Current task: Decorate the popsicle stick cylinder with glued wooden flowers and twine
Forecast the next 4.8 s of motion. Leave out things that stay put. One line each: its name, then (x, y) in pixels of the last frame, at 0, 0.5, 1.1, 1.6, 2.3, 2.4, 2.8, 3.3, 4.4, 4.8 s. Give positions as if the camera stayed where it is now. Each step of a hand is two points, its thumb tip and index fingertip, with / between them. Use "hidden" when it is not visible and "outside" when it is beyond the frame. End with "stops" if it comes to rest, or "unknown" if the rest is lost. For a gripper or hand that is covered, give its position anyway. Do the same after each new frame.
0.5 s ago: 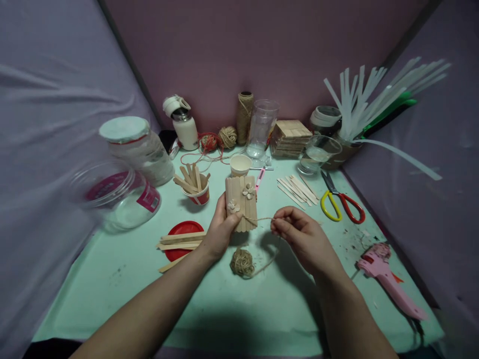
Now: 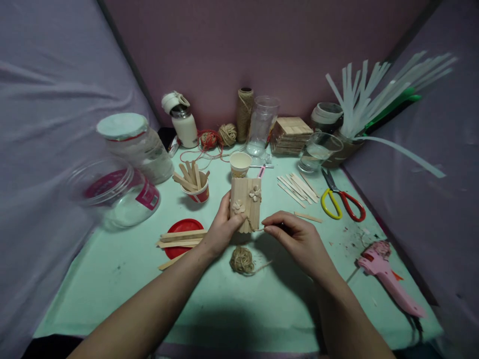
jute twine strand: (260, 229) (259, 230) (264, 225) (255, 222) (256, 221) (256, 221) (258, 220) (258, 220) (262, 219) (267, 211)
left hand: (246, 212)/(239, 188) (250, 217)/(246, 193) (253, 217)/(251, 199) (246, 207)/(238, 194) (246, 211)/(239, 194) (246, 211)/(239, 193) (258, 220)/(241, 194) (258, 216)/(246, 199) (253, 217)/(241, 195) (257, 222)/(241, 192)
right hand: (266, 226)/(263, 227) (265, 227)/(259, 229) (261, 222)/(270, 217) (259, 224)/(251, 216) (260, 222)/(258, 227) (261, 222)/(259, 227) (265, 221)/(260, 227) (261, 225)/(258, 228) (264, 220)/(268, 215) (274, 213)/(274, 213)

